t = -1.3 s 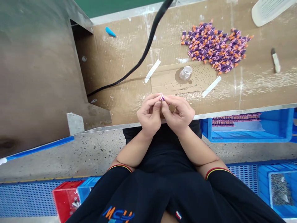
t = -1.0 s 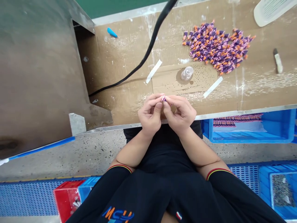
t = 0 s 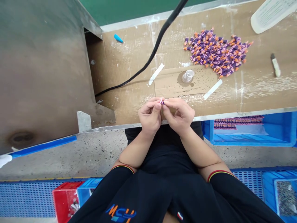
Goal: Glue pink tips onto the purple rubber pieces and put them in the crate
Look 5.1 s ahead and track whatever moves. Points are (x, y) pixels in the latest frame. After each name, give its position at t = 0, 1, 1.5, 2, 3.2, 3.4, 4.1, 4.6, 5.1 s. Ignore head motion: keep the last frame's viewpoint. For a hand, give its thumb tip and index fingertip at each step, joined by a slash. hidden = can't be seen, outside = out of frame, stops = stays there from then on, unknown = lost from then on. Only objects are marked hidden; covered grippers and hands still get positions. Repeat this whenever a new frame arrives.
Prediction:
purple rubber piece with orange end: (163, 102) (186, 88) (192, 72) (190, 73) (158, 101) (159, 100) (159, 101) (161, 100) (162, 100)
small pink tip: (161, 101) (156, 97) (154, 98) (154, 98) (156, 99) (156, 99) (158, 100) (159, 98) (160, 99)
left hand: (160, 104)/(160, 104) (154, 101)/(155, 98) (151, 101)/(154, 100) (151, 101)/(154, 100) (153, 101)/(156, 101) (153, 101)/(156, 101) (156, 101)/(159, 100) (157, 103)/(160, 99) (159, 104)/(162, 99)
right hand: (164, 105)/(162, 105) (187, 91)/(183, 88) (195, 72)/(189, 75) (196, 72)/(189, 74) (161, 103)/(158, 100) (161, 103)/(158, 99) (160, 103)/(159, 101) stops

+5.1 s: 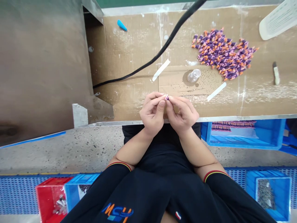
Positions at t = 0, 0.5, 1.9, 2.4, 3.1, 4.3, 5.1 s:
purple rubber piece with orange end: (168, 98) (162, 99) (161, 103) (161, 102) (160, 107) (163, 104) (162, 103)
small pink tip: (166, 97) (162, 97) (160, 101) (160, 101) (160, 106) (161, 103) (160, 102)
left hand: (164, 102)/(168, 97) (160, 102)/(162, 98) (158, 103)/(159, 102) (159, 102)/(160, 102) (158, 108)/(158, 107) (159, 107)/(162, 102) (160, 106)/(161, 102)
right hand: (167, 102)/(166, 98) (164, 102)/(162, 101) (164, 105)/(161, 105) (164, 105)/(161, 104) (162, 111)/(160, 111) (166, 106)/(163, 104) (164, 105)/(162, 104)

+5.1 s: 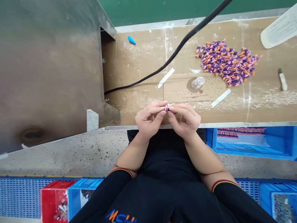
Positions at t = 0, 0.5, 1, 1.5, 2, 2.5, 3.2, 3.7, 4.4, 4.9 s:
purple rubber piece with orange end: (168, 109) (168, 111) (190, 94) (215, 71) (206, 76) (203, 78) (213, 73) (255, 67) (170, 108) (162, 107)
small pink tip: (166, 108) (166, 111) (156, 106) (157, 104) (158, 106) (158, 106) (158, 105) (155, 102) (160, 104) (158, 105)
left hand: (166, 112)/(167, 108) (168, 114)/(169, 109) (158, 110)/(156, 101) (159, 107)/(155, 102) (158, 109)/(159, 103) (158, 108)/(159, 103) (160, 108)/(158, 102) (155, 105)/(155, 101) (159, 107)/(160, 105) (156, 107)/(157, 106)
right hand: (169, 111)/(167, 110) (172, 111)/(168, 111) (191, 95)/(190, 92) (219, 75)/(212, 71) (210, 78)/(203, 77) (208, 78)/(200, 79) (221, 78)/(213, 72) (247, 76)/(243, 66) (172, 110)/(169, 106) (164, 110)/(162, 108)

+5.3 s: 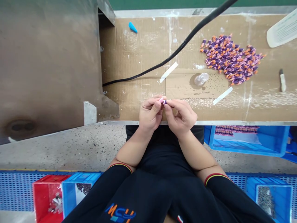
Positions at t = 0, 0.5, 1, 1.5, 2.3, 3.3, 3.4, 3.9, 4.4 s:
purple rubber piece with orange end: (165, 102) (166, 102) (168, 102) (169, 102) (171, 102) (176, 103) (176, 105) (185, 108) (185, 108)
small pink tip: (161, 100) (164, 101) (167, 101) (168, 101) (169, 101) (175, 103) (175, 105) (180, 108) (184, 110)
left hand: (160, 102)/(160, 103) (163, 103)/(162, 103) (166, 106)/(166, 103) (165, 106)/(166, 102) (167, 106)/(169, 102) (170, 108)/(171, 103) (173, 110)/(172, 104) (172, 108)/(174, 105) (170, 105)/(173, 103)
right hand: (166, 104)/(164, 102) (167, 104)/(165, 103) (169, 104)/(167, 103) (170, 104)/(168, 103) (172, 104)/(170, 103) (178, 104)/(175, 106) (179, 105)/(175, 106) (190, 109)/(183, 112) (183, 110)/(183, 105)

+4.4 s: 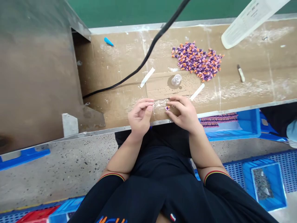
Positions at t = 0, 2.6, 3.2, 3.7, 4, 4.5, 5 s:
purple rubber piece with orange end: hidden hidden hidden (180, 71) (179, 75) (179, 76) (174, 84)

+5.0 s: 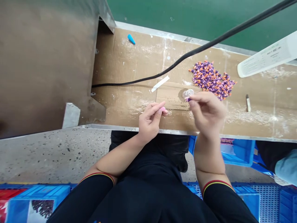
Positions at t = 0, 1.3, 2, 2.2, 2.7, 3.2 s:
purple rubber piece with orange end: (188, 99) (168, 115) (162, 113) (161, 113) (162, 113) (166, 112)
left hand: (161, 110)/(166, 103) (161, 113)/(162, 110) (157, 113)/(158, 111) (158, 113)/(159, 111) (160, 115)/(161, 113) (161, 119)/(164, 112)
right hand: (190, 100)/(187, 99) (170, 119)/(168, 114) (163, 116)/(159, 113) (163, 115)/(159, 113) (164, 116)/(161, 115) (168, 115)/(163, 113)

